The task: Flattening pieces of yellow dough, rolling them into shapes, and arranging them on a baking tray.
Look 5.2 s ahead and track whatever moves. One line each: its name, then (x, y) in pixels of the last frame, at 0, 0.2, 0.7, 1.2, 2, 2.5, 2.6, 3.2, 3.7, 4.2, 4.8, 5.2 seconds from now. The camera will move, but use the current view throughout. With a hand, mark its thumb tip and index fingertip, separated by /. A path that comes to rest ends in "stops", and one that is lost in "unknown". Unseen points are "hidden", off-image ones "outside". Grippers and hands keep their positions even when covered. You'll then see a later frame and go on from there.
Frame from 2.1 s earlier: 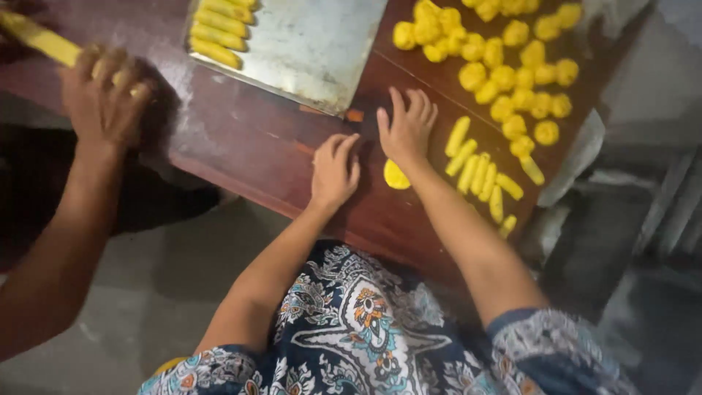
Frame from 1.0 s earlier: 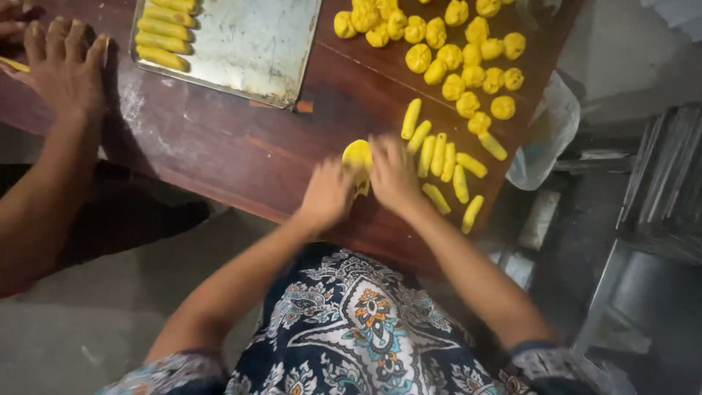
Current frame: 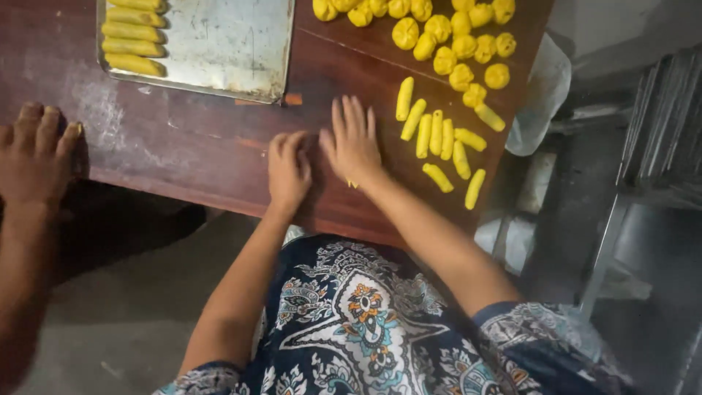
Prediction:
yellow dough piece: (353, 179) (373, 198) (354, 197) (430, 186) outside hidden hidden hidden hidden hidden hidden hidden
yellow dough roll: (405, 99) (405, 99) (405, 99) (382, 136) outside outside outside outside (240, 109) (227, 128) (217, 126) (217, 126)
yellow dough roll: (414, 118) (414, 118) (414, 118) (414, 118) (414, 118) (414, 118) (414, 118) (414, 118) (414, 118) (414, 118) (459, 139) (311, 123)
left hand: (306, 151)/(297, 130) (310, 155)/(307, 137) (327, 140)/(327, 124) (395, 122)/(388, 99) outside unknown
right hand: (324, 144)/(336, 110) (343, 222)/(348, 186) (343, 205)/(347, 174) (443, 172)/(436, 161) outside unknown

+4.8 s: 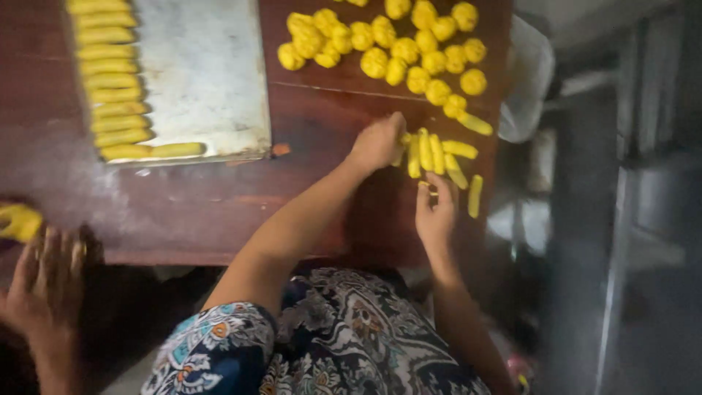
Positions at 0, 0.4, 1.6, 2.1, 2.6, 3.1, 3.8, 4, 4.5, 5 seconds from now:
yellow dough roll: (403, 146) (256, 160) (161, 174) stops
yellow dough roll: (414, 156) (414, 156) (414, 156) (409, 160) (283, 205) (232, 179) (159, 143) (155, 144) (157, 151) (146, 142)
yellow dough roll: (424, 149) (424, 149) (424, 149) (423, 161) (358, 178) (158, 162) stops
left hand: (401, 140)/(397, 122) (258, 171)/(250, 149) (265, 169)/(260, 141) (405, 169)/(399, 151) (321, 188)/(313, 150) (168, 165)/(165, 145) (170, 138)/(166, 112) (176, 142)/(171, 124) (167, 141)/(158, 136) (349, 175)/(362, 154)
right hand: (420, 184)/(428, 172) (271, 165)/(267, 143) (356, 160)/(362, 145) (429, 159)/(437, 145) (372, 167)/(387, 138) (213, 154)/(206, 135) (209, 146)/(206, 121) (208, 136)/(204, 117) (210, 138)/(211, 128) (460, 183)/(466, 173)

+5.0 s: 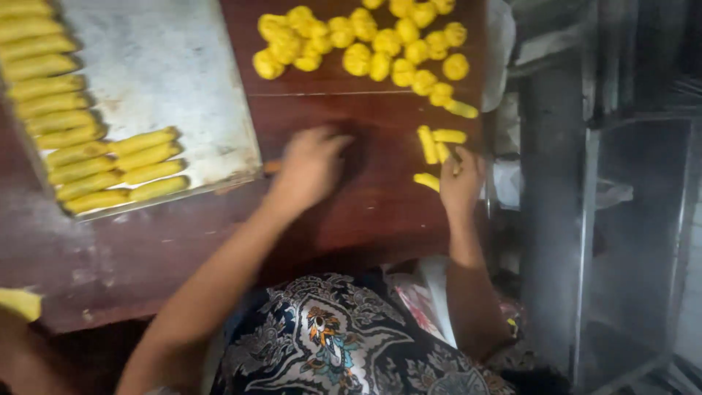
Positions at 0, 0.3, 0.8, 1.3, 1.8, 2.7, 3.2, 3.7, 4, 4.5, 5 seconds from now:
yellow dough roll: (428, 144) (411, 157) (248, 147) (172, 115) (164, 98) (162, 74) (167, 81) (158, 81) stops
yellow dough roll: (445, 155) (427, 162) (341, 140) (223, 112) (186, 102) (164, 99) stops
yellow dough roll: (450, 136) (450, 136) (450, 136) (450, 136) (450, 136) (450, 136) (450, 136) (450, 136) (450, 136) (471, 114) hidden
yellow dough roll: (455, 185) (455, 185) (455, 185) (455, 185) (455, 185) (455, 185) (455, 185) (455, 185) (455, 185) (493, 164) (495, 179)
left hand: (334, 157)/(345, 135) (408, 149)/(423, 134) (280, 157)/(282, 154) (205, 118)/(191, 105) (173, 109)/(156, 89) (159, 77)/(146, 60) (157, 89)/(149, 77) (148, 105)/(135, 65) (357, 151)/(365, 125) (468, 122)/(474, 112) (415, 194)/(416, 187)
right hand: (445, 158)/(451, 148) (431, 177)/(435, 165) (368, 148)/(358, 132) (232, 120)/(229, 102) (203, 102)/(197, 86) (202, 67)/(201, 53) (192, 79)/(192, 62) (228, 105)/(221, 74) (467, 165)/(469, 156) (478, 164)/(487, 157) (498, 175)/(492, 163)

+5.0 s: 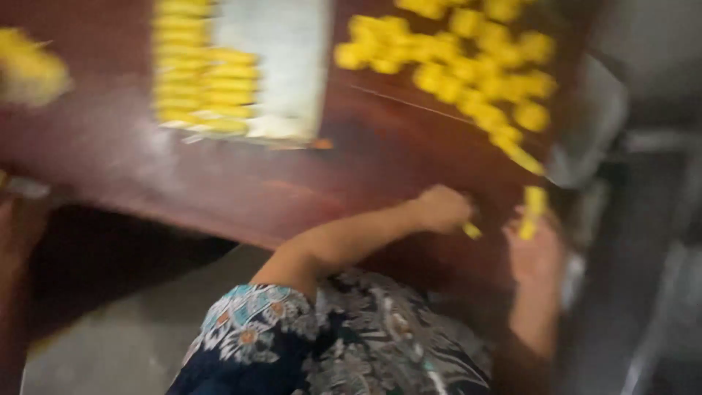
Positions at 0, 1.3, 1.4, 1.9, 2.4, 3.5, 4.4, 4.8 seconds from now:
yellow dough roll: hidden (253, 14) outside outside (280, 7) (246, 9) stops
yellow dough roll: (469, 228) hidden hidden hidden hidden (377, 128) outside outside
yellow dough roll: (532, 212) (268, 2) (264, 2) outside stops
left hand: (450, 219)/(452, 213) outside outside (266, 1)/outside outside (370, 137)/(375, 117) outside (348, 47)/(348, 1)
right hand: (539, 217)/(535, 205) (298, 13)/outside (285, 15)/outside outside outside (396, 133)/(392, 125) outside (369, 27)/(364, 6)

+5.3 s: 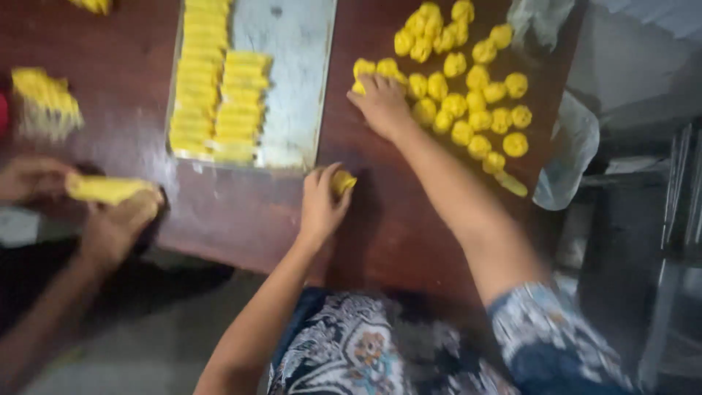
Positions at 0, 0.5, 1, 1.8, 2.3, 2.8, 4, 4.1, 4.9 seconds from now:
yellow dough piece: (342, 182) (280, 227) (324, 211) (324, 211) (324, 211) (324, 211) (324, 211) (314, 214) (379, 213)
yellow dough piece: (362, 87) (394, 197) (414, 217) (416, 233) (389, 216) (372, 230) (421, 251) (411, 226) (419, 242)
left hand: (345, 188)/(336, 161) (319, 212)/(317, 191) (318, 187)/(300, 163) (371, 229)/(382, 208) (383, 259)/(387, 233) (370, 206)/(372, 196) (332, 219)/(327, 198) (339, 208)/(329, 182) (320, 209)/(321, 184)
right hand: (357, 95)/(355, 83) (413, 185)/(417, 177) (391, 188)/(411, 160) (434, 200)/(447, 178) (399, 256)/(396, 233) (386, 206)/(386, 189) (405, 245)/(421, 214) (415, 183)/(440, 157) (391, 181)/(409, 153)

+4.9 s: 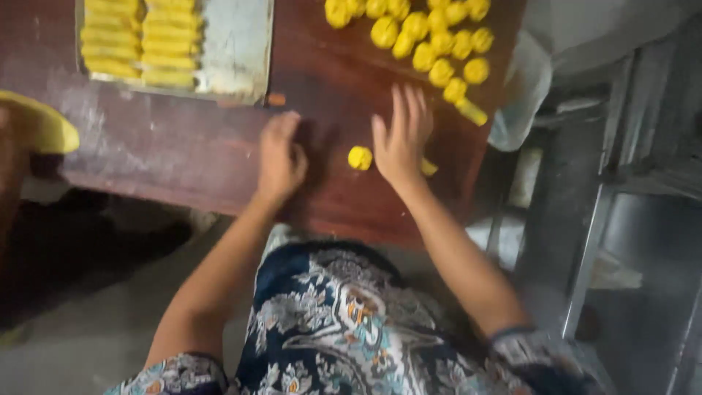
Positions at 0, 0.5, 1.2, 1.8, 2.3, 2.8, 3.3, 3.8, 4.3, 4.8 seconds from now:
yellow dough piece: (360, 158) (370, 179) (370, 173) (350, 172) (350, 179) (345, 186) (342, 197) (365, 206) (418, 162) (396, 155)
yellow dough piece: hidden hidden hidden hidden hidden (304, 2) (306, 14) (309, 26) (349, 173) (335, 179)
left hand: (298, 153)/(301, 124) (291, 162)/(285, 131) (337, 194)/(347, 168) (337, 222)/(341, 197) (342, 164)/(339, 158) (338, 181)/(331, 167) (290, 147)/(283, 120) (315, 42)/(300, 11) (341, 170)/(357, 161) (275, 163)/(276, 140)
right hand: (373, 125)/(394, 94) (346, 128)/(360, 101) (386, 175)/(389, 153) (360, 207)/(357, 185) (355, 173)/(358, 163) (350, 180)/(353, 169) (315, 194)/(326, 159) (343, 210)/(353, 178) (411, 160)/(421, 145) (306, 160)/(317, 126)

